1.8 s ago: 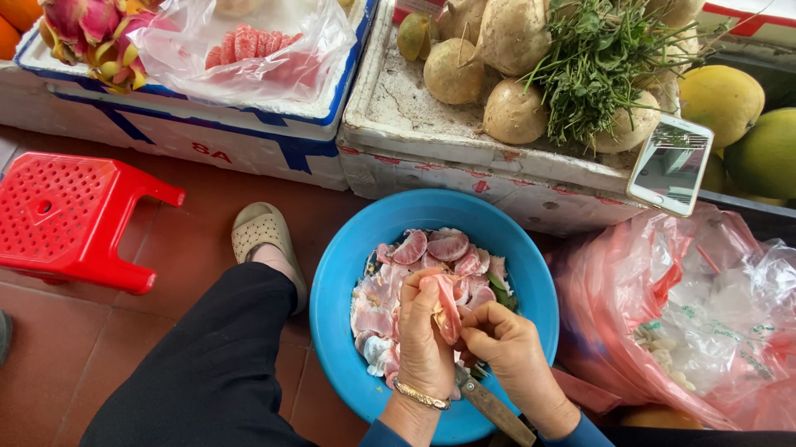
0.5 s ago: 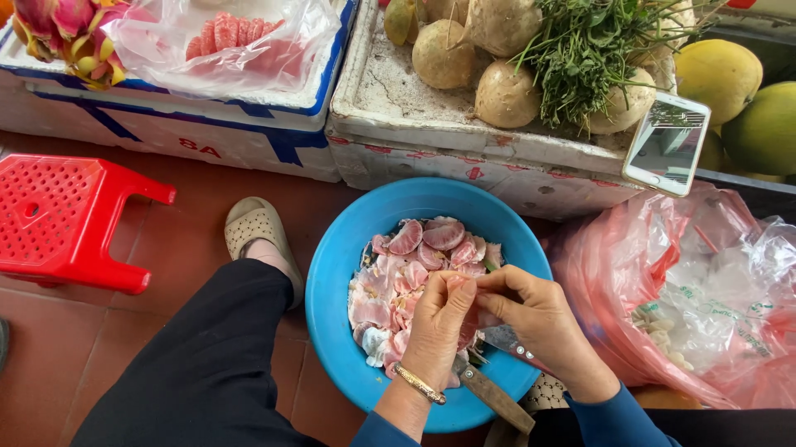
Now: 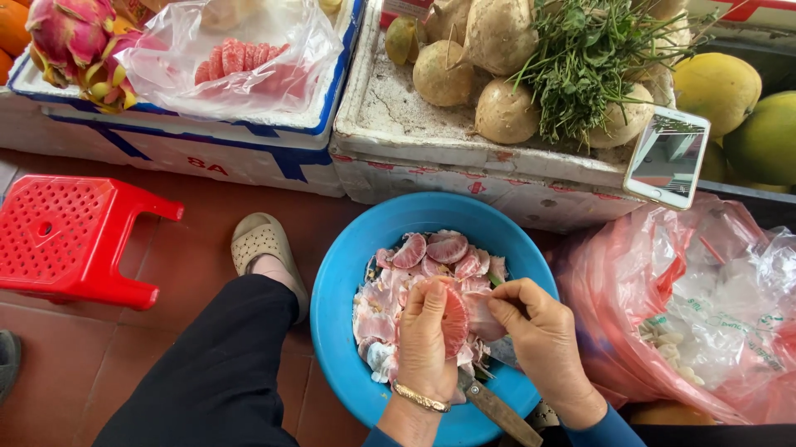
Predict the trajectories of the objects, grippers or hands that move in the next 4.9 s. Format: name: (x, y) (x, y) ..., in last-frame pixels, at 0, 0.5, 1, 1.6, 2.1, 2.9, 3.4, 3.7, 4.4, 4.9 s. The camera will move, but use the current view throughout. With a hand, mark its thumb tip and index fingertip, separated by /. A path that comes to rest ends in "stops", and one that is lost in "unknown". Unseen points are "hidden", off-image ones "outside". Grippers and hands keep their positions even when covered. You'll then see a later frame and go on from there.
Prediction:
pink pomelo segment: (451, 318) (464, 322) (447, 319) (432, 302) (476, 317) (471, 307) (471, 309) stops
left hand: (437, 285)/(445, 285) (490, 308)/(468, 301) (470, 305)/(449, 303) (426, 284)/(422, 277) (469, 292)/(461, 279) (468, 304)/(463, 286) (468, 305)/(462, 287) (462, 305)/(463, 288) (457, 303)/(459, 284) (454, 302)/(460, 284)
right hand: (493, 303)/(491, 303) (506, 293)/(503, 297) (559, 262)/(560, 271) (449, 331)/(454, 307) (495, 290)/(494, 284) (496, 296)/(493, 293) (499, 298)/(495, 296) (500, 302)/(493, 302) (492, 300)/(486, 293) (489, 307)/(480, 298)

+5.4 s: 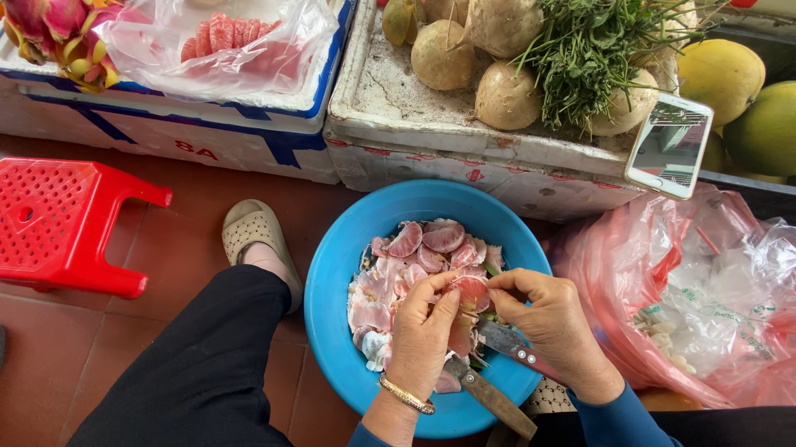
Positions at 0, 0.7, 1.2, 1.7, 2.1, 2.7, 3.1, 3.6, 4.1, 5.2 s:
pink pomelo segment: (466, 305) (479, 311) (461, 312) (441, 302) (413, 287) (413, 285) (391, 281) (366, 283) (409, 277) (452, 300)
thin pale pomelo membrane: hidden hidden hidden (473, 290) (467, 289) (473, 292) (455, 307) (474, 318) hidden hidden
left hand: (454, 293)/(459, 276) (473, 294)/(490, 284) (468, 289)/(475, 274) (435, 273)/(448, 261) (395, 259)/(411, 245) (399, 259)/(409, 244) (371, 257)/(391, 253) (343, 262)/(353, 253) (387, 257)/(402, 232) (446, 277)/(449, 271)
right hand: (492, 295)/(481, 292) (497, 293)/(492, 295) (479, 290)/(478, 270) (486, 289)/(486, 286) (493, 288)/(491, 285) (505, 289)/(505, 289) (483, 310)/(485, 312) (502, 317)/(502, 316) (457, 318)/(461, 309) (466, 297)/(462, 295)

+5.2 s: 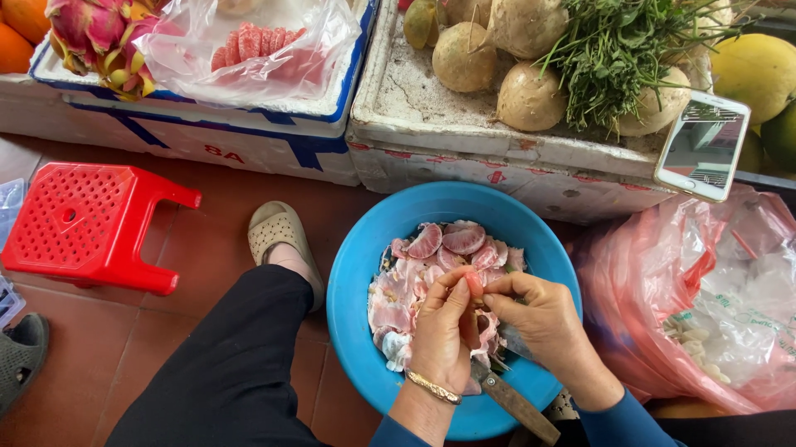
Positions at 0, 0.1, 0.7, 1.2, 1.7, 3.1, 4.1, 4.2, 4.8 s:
pink pomelo segment: (471, 300) (472, 300) (473, 301) (480, 302) (466, 294) (466, 289) (464, 286) (462, 286) (455, 285)
left hand: (465, 278)/(469, 272) (470, 280)/(470, 272) (470, 282)/(471, 277) (473, 285)/(476, 276) (458, 279)/(459, 271) (458, 274)/(461, 265) (450, 273)/(456, 259) (449, 273)/(455, 259) (443, 270)/(445, 252)
right hand: (485, 298)/(482, 296) (487, 299)/(485, 295) (485, 299)/(485, 298) (493, 303)/(493, 294) (509, 293)/(517, 302) (503, 285)/(504, 297) (479, 299)/(484, 310) (481, 295)/(484, 309) (495, 295)/(501, 279)

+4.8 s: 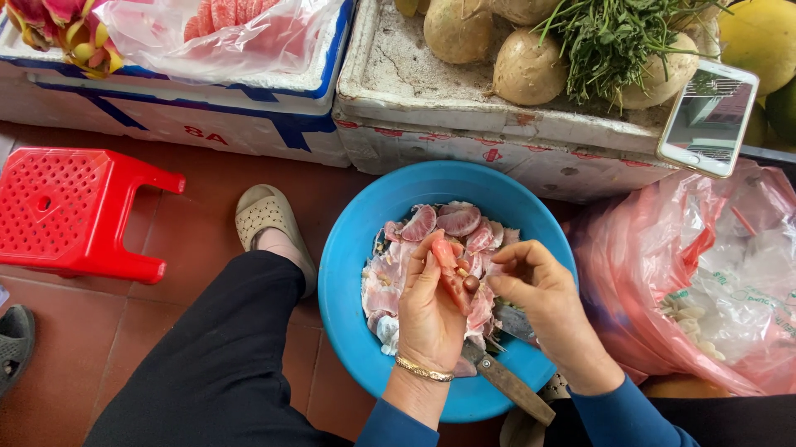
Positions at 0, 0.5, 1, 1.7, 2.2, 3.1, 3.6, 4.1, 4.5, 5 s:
pink pomelo segment: (449, 269) (459, 277) (475, 276) (444, 280) (418, 273) (445, 272) (443, 279) (464, 281) (471, 279) (469, 303)
knife with brown wooden handle: (495, 372) (495, 372) (495, 372) (480, 350) (478, 325) (486, 338) (483, 347) (487, 337) (495, 336) (498, 324)
left hand: (437, 254)/(438, 235) (442, 257)/(451, 240) (415, 250)/(436, 218) (413, 249)/(441, 241) (371, 243)/(422, 235) (397, 245)/(445, 259) (395, 249)/(440, 271) (427, 251)/(458, 285) (446, 259)/(457, 286) (464, 251)/(460, 293)
right hand: (490, 280)/(497, 262) (483, 278)/(482, 253) (485, 282)/(489, 254) (472, 357)/(471, 310) (478, 333)/(471, 297) (491, 357)/(483, 295) (482, 361)/(474, 295) (469, 351)/(487, 280) (472, 348)/(496, 276) (494, 346)/(490, 296)

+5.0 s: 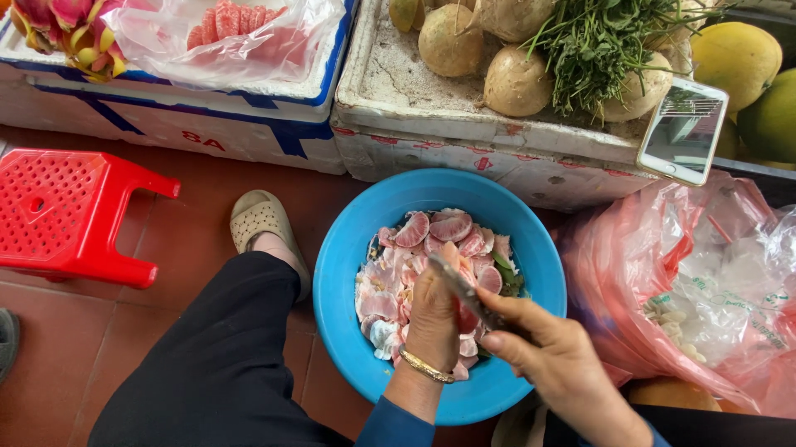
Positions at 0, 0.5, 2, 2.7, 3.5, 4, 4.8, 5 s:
pink pomelo segment: (463, 298) (450, 280) (472, 308) (463, 315) (465, 314) (447, 294) (407, 269) (400, 249)
knife with brown wooden handle: (490, 318) (496, 341) (521, 337) (500, 329) (500, 329) hidden hidden hidden
left hand: (457, 247)/(454, 289) (428, 236)/(458, 281) (464, 254)/(461, 299) (462, 264)/(467, 307) (467, 256)/(467, 297) (427, 249)/(444, 280) (370, 243)/(396, 265) (353, 240)/(392, 227)
right hand: (486, 343)/(482, 295) (475, 363)/(481, 293) (516, 335)/(494, 292) (485, 356)/(484, 294) (495, 355)/(478, 286) (488, 316)/(493, 285) (483, 256)/(478, 247) (415, 260)/(405, 231)

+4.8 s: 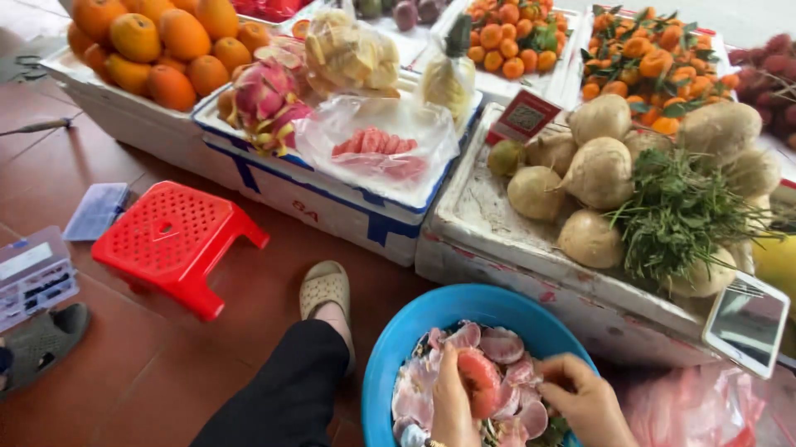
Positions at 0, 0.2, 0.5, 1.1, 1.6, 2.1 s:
pink pomelo segment: (479, 380) (473, 358) (478, 332) (393, 128) (356, 134) hidden
clear plastic bag of pomelo segments: (377, 144) (377, 144) (377, 144) (377, 144) (357, 139) (365, 141)
left hand: (449, 345)/(470, 373) (440, 339)/(475, 337) (429, 298)/(465, 299) (314, 128)/(313, 127) (298, 117)/(298, 119) (299, 118)/(298, 119)
right hand: (541, 387)/(536, 376) (480, 372)/(473, 341) (487, 335)/(479, 304) (395, 118)/(394, 114) (341, 125)/(348, 122) (336, 121)/(350, 124)

